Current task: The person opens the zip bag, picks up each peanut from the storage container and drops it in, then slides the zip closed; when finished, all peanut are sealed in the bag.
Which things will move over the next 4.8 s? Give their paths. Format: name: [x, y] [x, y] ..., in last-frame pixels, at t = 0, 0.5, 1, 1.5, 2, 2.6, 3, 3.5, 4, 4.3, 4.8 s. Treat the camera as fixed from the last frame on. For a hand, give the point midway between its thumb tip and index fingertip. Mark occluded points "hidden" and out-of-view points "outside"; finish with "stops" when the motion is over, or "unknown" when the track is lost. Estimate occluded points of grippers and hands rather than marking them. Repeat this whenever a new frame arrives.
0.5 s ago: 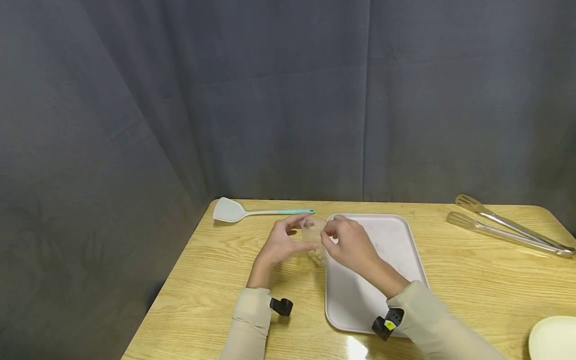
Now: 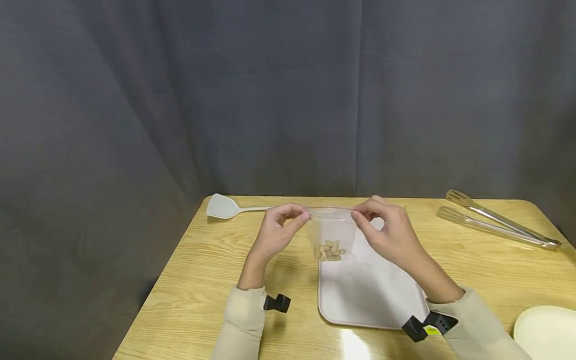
clear zip bag with peanuts: [331, 235] [340, 241] [341, 248] [344, 245] [346, 243] [343, 240] [341, 240] [337, 239] [344, 238] [343, 247] [341, 243]
left hand: [309, 214] [326, 221] [331, 225] [330, 224] [329, 223] [322, 220] [319, 217] [317, 215] [322, 219] [330, 222] [328, 217]
right hand: [350, 214] [351, 218] [334, 225] [340, 225] [346, 226] [349, 223] [351, 220] [357, 220] [362, 219] [333, 224] [338, 222]

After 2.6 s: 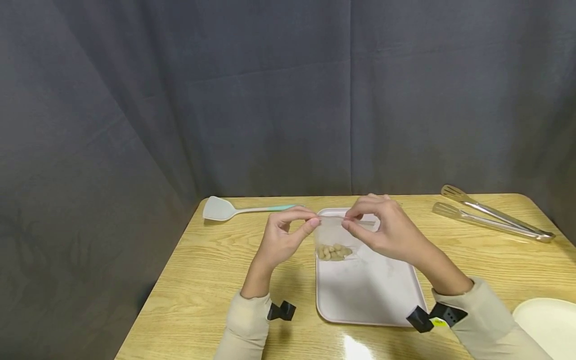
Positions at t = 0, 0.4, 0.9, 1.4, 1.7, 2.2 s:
right hand: [344, 222] [345, 219] [351, 219] [356, 218] [328, 223] [332, 221]

